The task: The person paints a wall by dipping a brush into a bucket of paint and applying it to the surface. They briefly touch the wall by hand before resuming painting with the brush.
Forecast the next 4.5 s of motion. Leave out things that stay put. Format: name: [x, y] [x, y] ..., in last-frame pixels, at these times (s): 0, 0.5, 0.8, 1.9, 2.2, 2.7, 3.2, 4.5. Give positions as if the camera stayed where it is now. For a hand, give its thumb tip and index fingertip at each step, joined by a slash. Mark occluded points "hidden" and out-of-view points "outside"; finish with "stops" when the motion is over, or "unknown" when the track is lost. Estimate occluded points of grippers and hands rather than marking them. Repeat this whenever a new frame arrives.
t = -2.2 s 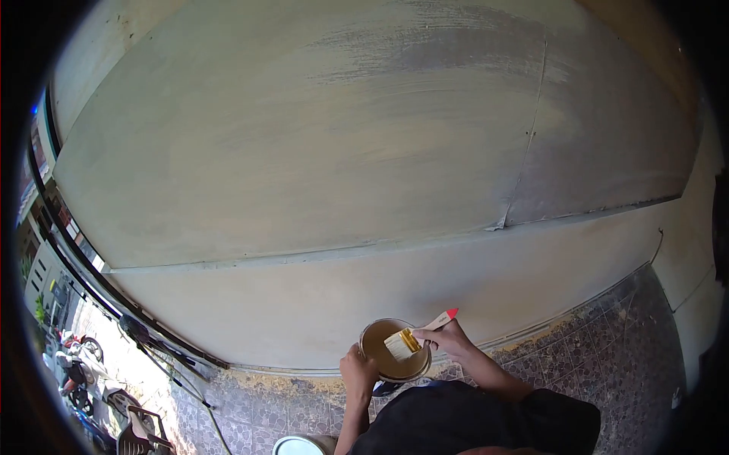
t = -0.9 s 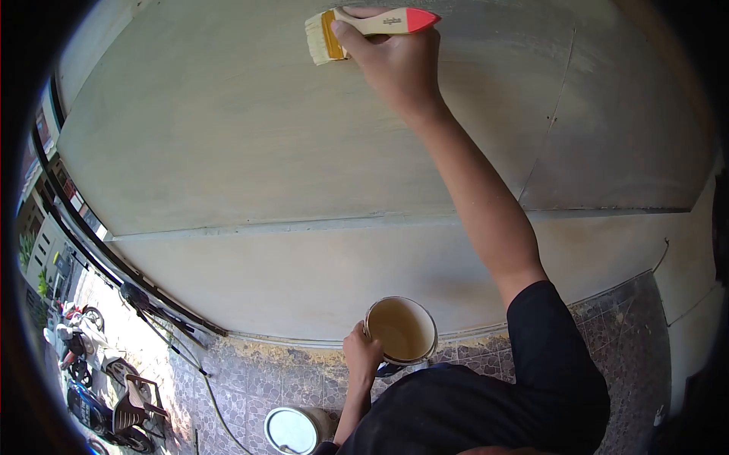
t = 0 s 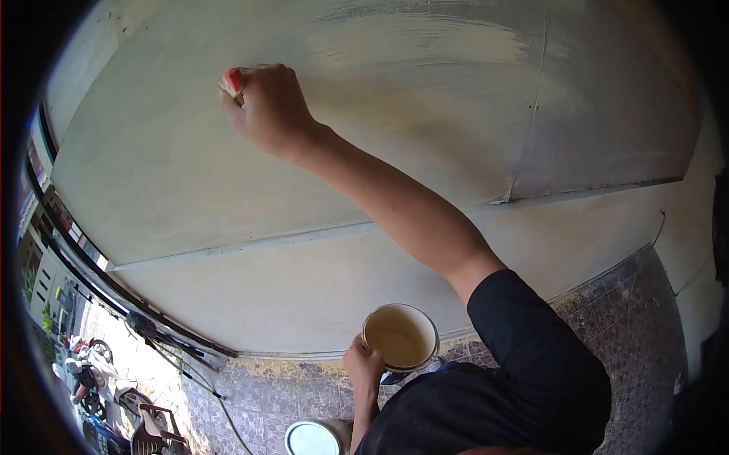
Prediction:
wide paintbrush with red-tipped handle: [232, 89] [558, 68] [268, 78] [387, 71] [567, 55] [282, 41] [471, 3] [209, 72]
right hand: [232, 94]/[234, 96] [551, 58]/[554, 58] [270, 91]/[263, 76] [375, 65]/[374, 63] [559, 48]/[556, 42] [281, 42]/[279, 47] outside [209, 77]/[206, 86]

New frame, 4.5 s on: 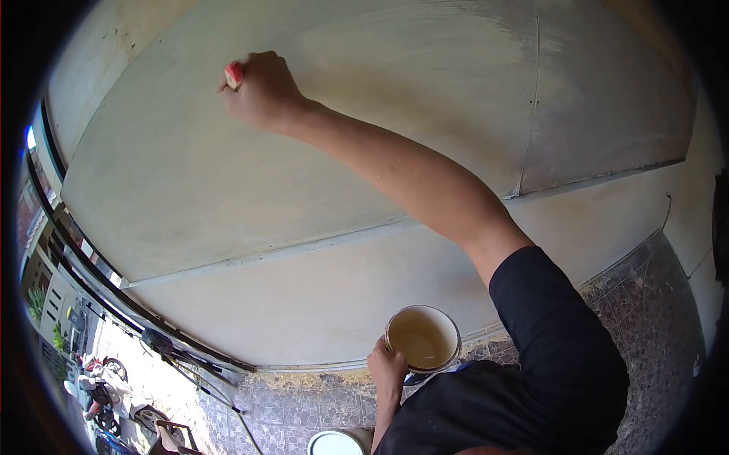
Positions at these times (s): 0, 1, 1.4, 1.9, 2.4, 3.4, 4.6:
wide paintbrush with red-tipped handle: [231, 81] [202, 105] [495, 12] [169, 125] [313, 38] [400, 111] [503, 237]
small open bucket of beige paint: [421, 340] [421, 342] [415, 351] [396, 363] [396, 361] [395, 352] [473, 314]
left hand: [396, 343]/[392, 340] [396, 345]/[391, 343] [391, 354]/[385, 349] [374, 372]/[368, 368] [371, 370]/[365, 364] [371, 358]/[366, 354] [450, 317]/[444, 309]
right hand: [232, 86]/[228, 95] [209, 109]/[202, 115] [475, 5]/[469, 4] [170, 125]/[178, 128] [298, 39]/[312, 48] [396, 116]/[391, 110] [495, 237]/[492, 234]

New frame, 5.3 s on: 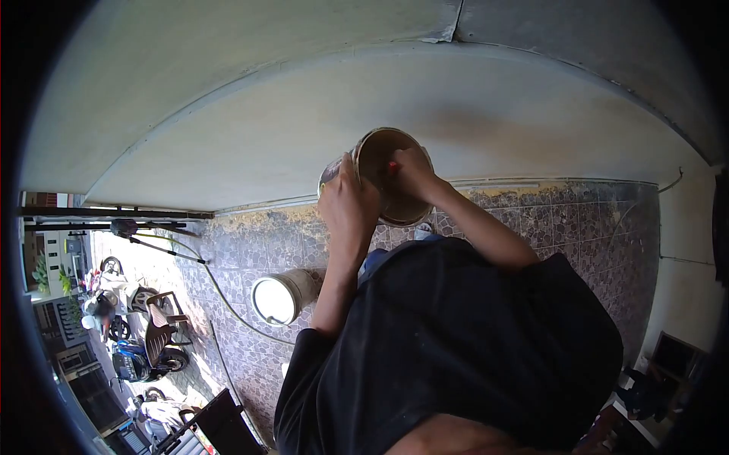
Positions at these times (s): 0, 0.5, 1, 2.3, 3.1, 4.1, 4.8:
wide paintbrush with red-tipped handle: [390, 169] [407, 169] [394, 196] [368, 199] [371, 202] [356, 207] [336, 223]
small open bucket of beige paint: [382, 177] [375, 187] [352, 204] [348, 209] [351, 210] [335, 220] [329, 227]
left hand: [355, 179]/[347, 157] [347, 172]/[346, 170] [319, 185]/[316, 181] [325, 201]/[323, 177] [326, 201]/[328, 177] [312, 213]/[314, 190] [308, 223]/[308, 197]
right hand: [384, 172]/[391, 170] [402, 173]/[401, 165] [389, 194]/[387, 189] [363, 199]/[369, 199] [369, 201]/[372, 201] [352, 213]/[356, 211] [332, 227]/[330, 220]

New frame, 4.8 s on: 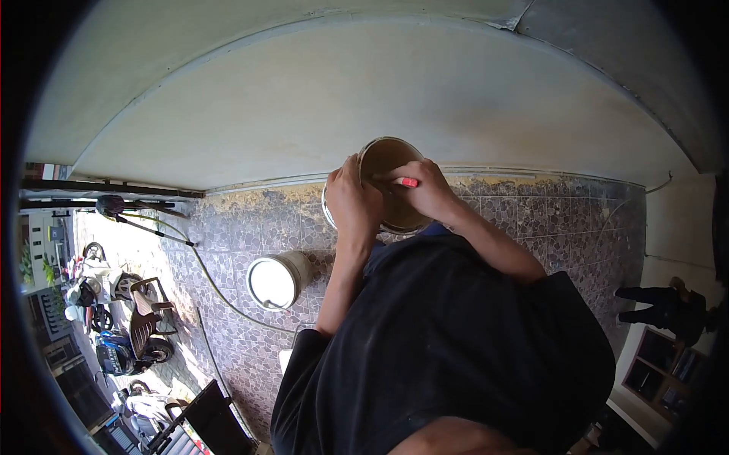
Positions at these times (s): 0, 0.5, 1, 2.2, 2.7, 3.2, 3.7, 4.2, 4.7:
wide paintbrush with red-tipped handle: [391, 182] [396, 192] [404, 190] [425, 168] [445, 156] [463, 156] [504, 127] hidden hidden
small open bucket of beige paint: [382, 187] [389, 187] [396, 183] [403, 169] [415, 164] [439, 159] [461, 142] [435, 147] [403, 153]
left hand: [358, 181]/[359, 154] [364, 183]/[363, 156] [369, 178]/[369, 150] [378, 162]/[377, 139] [386, 155]/[386, 137] [415, 145]/[412, 130] [432, 126]/[429, 112] [399, 124]/[399, 115] [368, 131]/[368, 122]
right hand: [386, 186]/[384, 179] [399, 194]/[389, 186] [399, 194]/[390, 189] [419, 165]/[416, 164] [441, 151]/[439, 150] [461, 153]/[459, 147] [509, 123]/[502, 116] unknown

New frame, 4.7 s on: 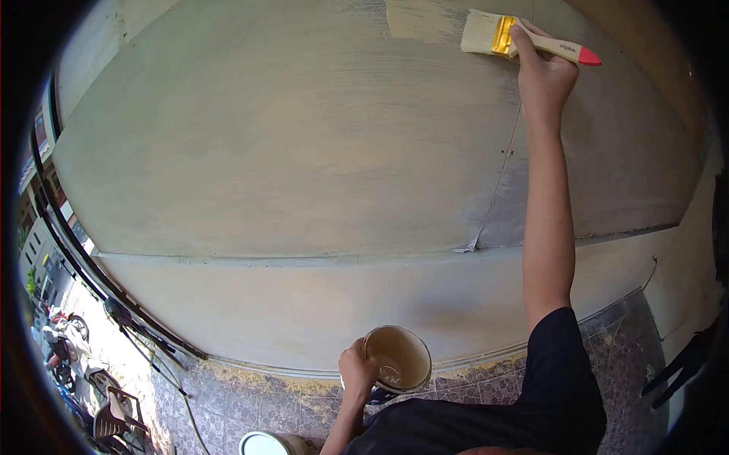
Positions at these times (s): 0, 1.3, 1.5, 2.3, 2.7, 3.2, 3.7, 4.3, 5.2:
wide paintbrush with red-tipped handle: [526, 40] [379, 1] [590, 80] [604, 61] [566, 53] [458, 65] [475, 80] [593, 122] [447, 113]
small open bucket of beige paint: [395, 362] [391, 367] [393, 368] [406, 368] [419, 366] [419, 364] [420, 365] [415, 365] [424, 370]
left hand: [369, 346]/[369, 340] [365, 351]/[365, 345] [364, 352]/[364, 347] [382, 351]/[380, 347] [393, 349]/[394, 347] [395, 347]/[396, 345] [399, 347]/[397, 342] [391, 348]/[390, 345] [400, 350]/[401, 346]
right hand: [518, 26]/[522, 20] outside [587, 68]/[589, 64] [592, 49]/[597, 57] [559, 46]/[556, 40] [448, 64]/[446, 61] [470, 85]/[465, 75] [584, 115]/[588, 106] [447, 116]/[439, 109]

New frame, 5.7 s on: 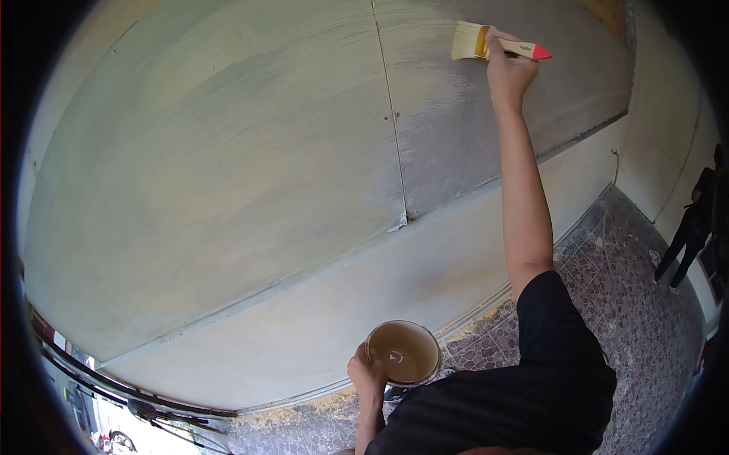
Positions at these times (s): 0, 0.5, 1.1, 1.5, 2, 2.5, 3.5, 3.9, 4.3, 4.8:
wide paintbrush with red-tipped handle: [499, 44] [143, 91] outside [125, 83] outside [463, 28] [407, 173] [376, 3] [446, 108] [351, 264]
small open bucket of beige paint: [402, 356] [403, 356] [391, 364] [391, 367] [408, 355] [423, 345] [451, 324] [455, 327] [455, 339] [440, 361]
left hand: [370, 348]/[371, 342] [371, 347]/[372, 342] [360, 357]/[360, 352] [360, 361]/[360, 354] [380, 346]/[379, 342] unknown
right hand: [490, 34]/[490, 29] [138, 100]/[138, 104] outside [120, 88]/[128, 89] outside outside [411, 157]/[412, 160] [371, 6]/[381, 9] [439, 112]/[438, 111] [354, 271]/[348, 268]

